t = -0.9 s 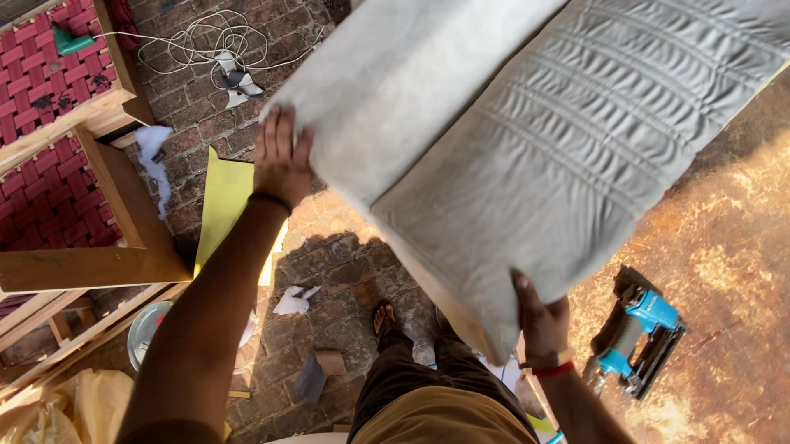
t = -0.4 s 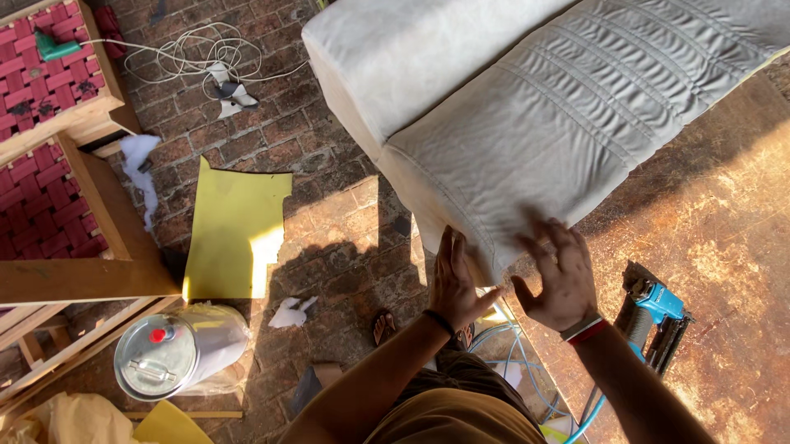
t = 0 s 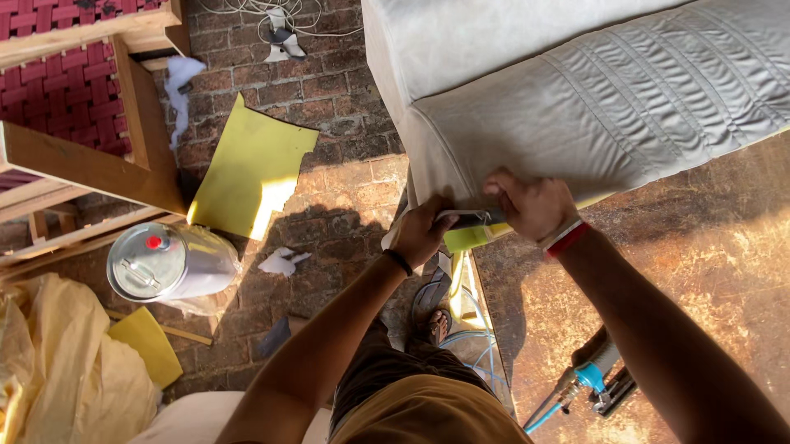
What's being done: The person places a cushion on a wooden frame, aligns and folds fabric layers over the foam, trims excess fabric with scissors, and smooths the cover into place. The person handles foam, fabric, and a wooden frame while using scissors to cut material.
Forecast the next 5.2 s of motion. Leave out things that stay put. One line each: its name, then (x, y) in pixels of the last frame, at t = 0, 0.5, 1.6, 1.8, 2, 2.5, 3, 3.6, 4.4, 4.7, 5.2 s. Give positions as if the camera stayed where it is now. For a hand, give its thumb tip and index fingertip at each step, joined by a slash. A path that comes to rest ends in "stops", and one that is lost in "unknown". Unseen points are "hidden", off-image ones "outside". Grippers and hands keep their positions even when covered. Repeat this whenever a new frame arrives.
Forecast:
gray cushion with pleated fabric cover: (599, 111) (596, 108) (592, 106) (597, 108) (596, 110) (595, 100) (592, 88) (595, 96) (590, 102) (592, 105) (589, 109)
left hand: (451, 222)/(450, 206) (466, 232)/(451, 206) (467, 227)/(458, 218) (447, 228)/(444, 219) (427, 181)/(427, 189) (485, 259)/(478, 243) (505, 233)/(503, 205) (475, 164)/(473, 157) (450, 190)/(455, 179) (448, 217)/(457, 203) (486, 241)/(463, 222)
right hand: (496, 189)/(494, 187) (494, 199)/(483, 187) (487, 226)/(484, 218) (487, 226)/(486, 221) (491, 226)/(486, 222) (486, 202)/(482, 190) (488, 176)/(481, 162) (475, 180)/(479, 178) (479, 200)/(474, 193) (491, 216)/(486, 204) (496, 236)/(489, 213)

